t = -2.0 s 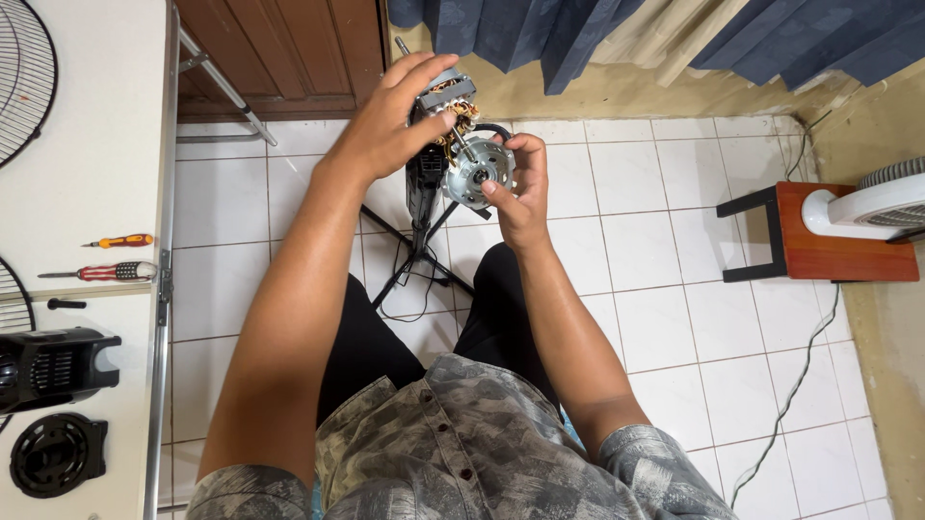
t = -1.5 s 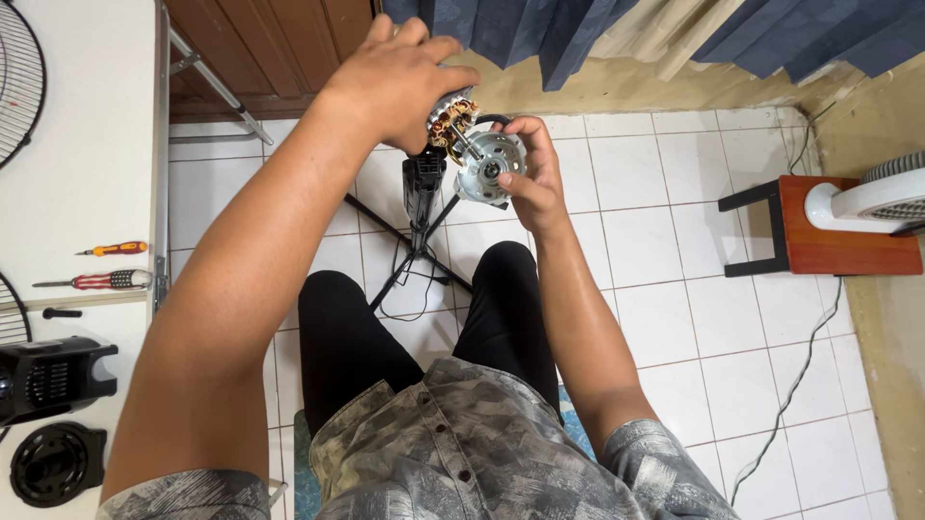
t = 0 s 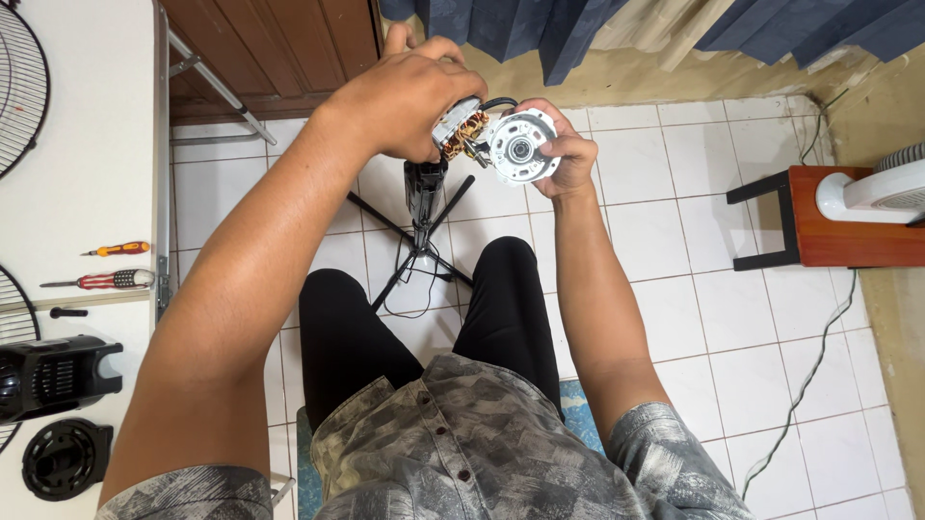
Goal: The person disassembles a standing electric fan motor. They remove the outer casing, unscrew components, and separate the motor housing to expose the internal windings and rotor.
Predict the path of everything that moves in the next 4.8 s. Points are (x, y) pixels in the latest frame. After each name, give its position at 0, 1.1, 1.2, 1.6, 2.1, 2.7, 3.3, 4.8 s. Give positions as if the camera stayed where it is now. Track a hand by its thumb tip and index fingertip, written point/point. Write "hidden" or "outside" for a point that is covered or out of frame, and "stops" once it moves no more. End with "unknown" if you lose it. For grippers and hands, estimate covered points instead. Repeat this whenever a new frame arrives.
stator with copper windings: (461, 127) (462, 125) (461, 125) (466, 129) (464, 146) (468, 171) (491, 202) (382, 221)
silver rear motor cover: (522, 149) (525, 150) (526, 150) (527, 157) (529, 172) (529, 203) (545, 217) (481, 227)
left hand: (436, 157)/(473, 108) (444, 171)/(412, 109) (445, 161)/(408, 129) (450, 123)/(432, 133) (445, 143)/(456, 160) (451, 169)/(463, 178) (485, 212)/(478, 208) (348, 231)/(395, 216)
right hand: (549, 146)/(521, 109) (557, 151)/(517, 101) (555, 149)/(516, 100) (555, 160)/(520, 107) (556, 172)/(518, 122) (554, 207)/(524, 159) (570, 213)/(539, 176) (507, 206)/(484, 178)

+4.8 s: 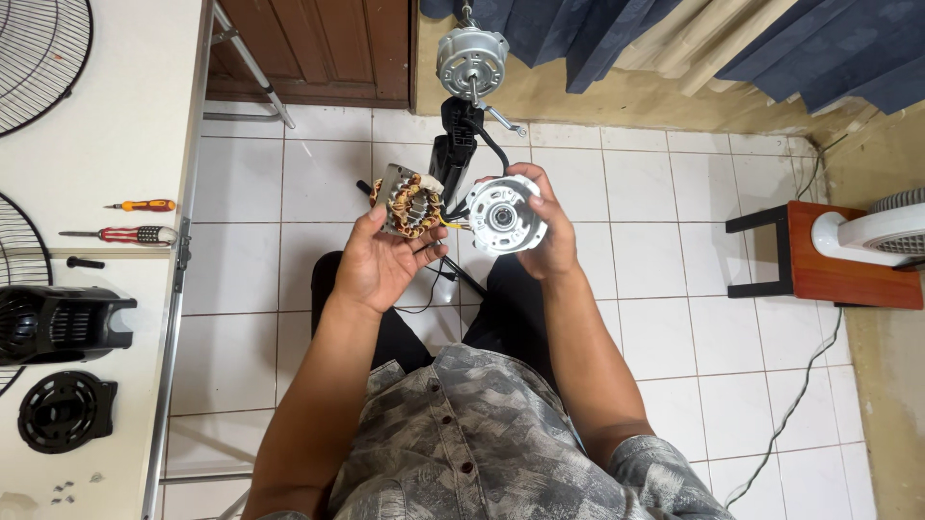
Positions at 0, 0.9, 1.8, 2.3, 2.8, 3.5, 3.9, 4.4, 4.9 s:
stator with copper windings: (409, 201) (416, 194) (408, 183) (398, 182) (407, 191) (408, 208) (417, 209) (441, 222) (448, 217)
silver rear motor cover: (504, 215) (509, 195) (477, 213) (468, 218) (470, 230) (472, 216) (477, 207) (473, 188) (472, 183)
left hand: (376, 206)/(421, 198) (395, 206)/(426, 190) (386, 186)/(417, 178) (380, 198)/(402, 168) (395, 214)/(413, 176) (403, 247)/(409, 188) (427, 250)/(419, 176) (440, 244)/(439, 188) (446, 240)/(445, 189)
right hand: (533, 196)/(511, 169) (519, 187)/(510, 171) (475, 255)/(501, 150) (528, 198)/(483, 161) (488, 206)/(444, 200) (485, 222)/(461, 179) (491, 198)/(469, 169) (487, 199)/(477, 154) (492, 210)/(476, 157)

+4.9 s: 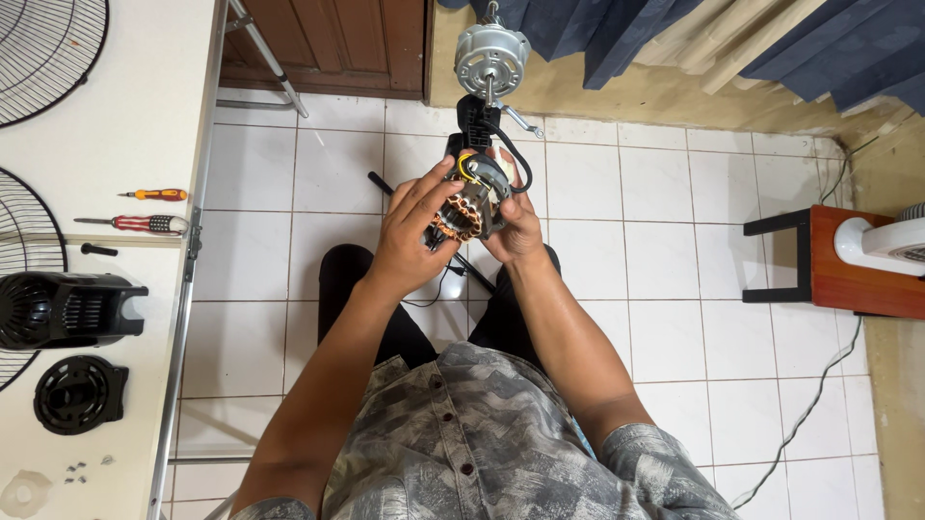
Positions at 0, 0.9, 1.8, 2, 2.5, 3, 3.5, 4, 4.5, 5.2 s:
stator with copper windings: (460, 211) (426, 202) (417, 168) (439, 174) (457, 170) (458, 168) (459, 166) (460, 174) (454, 186) (462, 193)
silver rear motor cover: (486, 178) (454, 181) (456, 153) (478, 162) (499, 167) (503, 167) (501, 167) (502, 172) (489, 178) (494, 182)
left hand: (457, 234)/(458, 182) (469, 215)/(416, 164) (455, 196)/(419, 124) (470, 207)/(448, 131) (480, 216)/(447, 106) (476, 209)/(447, 132) (477, 208)/(450, 128) (478, 220)/(451, 134) (485, 218)/(457, 139) (482, 218)/(467, 152)
right hand: (505, 205)/(491, 151) (496, 192)/(465, 151) (479, 192)/(502, 115) (463, 216)/(477, 110) (483, 213)/(498, 136) (485, 210)/(504, 131) (486, 210)/(507, 141) (486, 215)/(504, 143) (487, 202)/(492, 152) (493, 198)/(507, 191)

